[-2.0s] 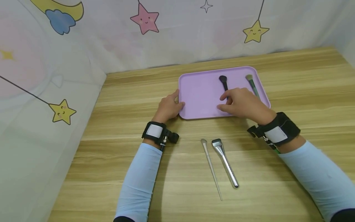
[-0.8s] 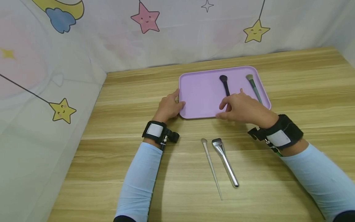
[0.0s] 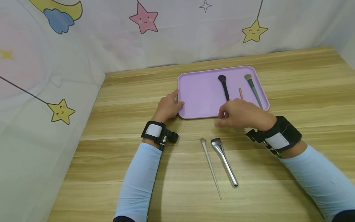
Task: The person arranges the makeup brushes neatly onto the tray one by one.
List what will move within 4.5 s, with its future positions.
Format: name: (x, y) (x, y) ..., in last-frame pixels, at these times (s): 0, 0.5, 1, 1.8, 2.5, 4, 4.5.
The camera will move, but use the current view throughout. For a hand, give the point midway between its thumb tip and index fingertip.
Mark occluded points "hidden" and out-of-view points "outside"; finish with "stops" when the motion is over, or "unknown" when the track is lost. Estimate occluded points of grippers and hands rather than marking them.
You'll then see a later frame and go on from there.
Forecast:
wide flat silver makeup brush: (224, 162) (224, 162) (224, 162) (224, 162) (224, 162) (226, 154) (219, 143)
right hand: (215, 123) (214, 128) (217, 134) (218, 142) (219, 146) (221, 146) (215, 139)

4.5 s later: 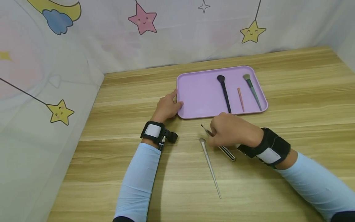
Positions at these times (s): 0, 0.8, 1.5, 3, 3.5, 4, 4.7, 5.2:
wide flat silver makeup brush: (218, 142) (210, 123) (209, 116) (210, 107) (211, 103) (211, 101) (211, 100) (211, 98)
right hand: (214, 139) (204, 124) (203, 117) (204, 107) (206, 104) (206, 102) (206, 101) (206, 99)

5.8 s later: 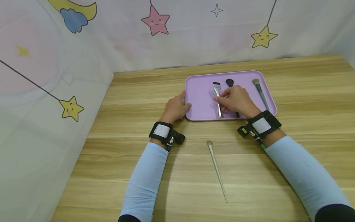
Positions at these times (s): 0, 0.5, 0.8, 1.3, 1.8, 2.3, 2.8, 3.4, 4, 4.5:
right hand: (213, 101) (212, 105) (212, 104) (212, 103) (208, 107) (207, 114) (207, 119) (207, 126) (208, 131) (209, 135)

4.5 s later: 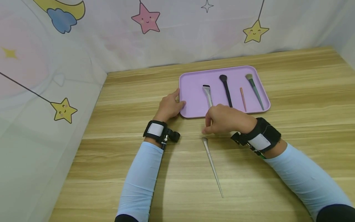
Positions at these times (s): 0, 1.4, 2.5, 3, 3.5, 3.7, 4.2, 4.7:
long thin white makeup brush: (213, 166) (213, 166) (213, 166) (219, 159) (214, 151) (213, 148) (209, 139) (206, 132)
right hand: (202, 132) (206, 143) (205, 153) (209, 150) (206, 145) (204, 142) (199, 134) (196, 124)

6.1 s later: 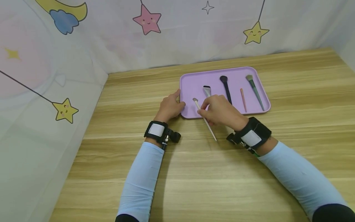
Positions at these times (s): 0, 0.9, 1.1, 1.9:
long thin white makeup brush: (205, 119) (204, 112) (203, 110) (198, 103)
right hand: (197, 113) (197, 106) (195, 104) (192, 99)

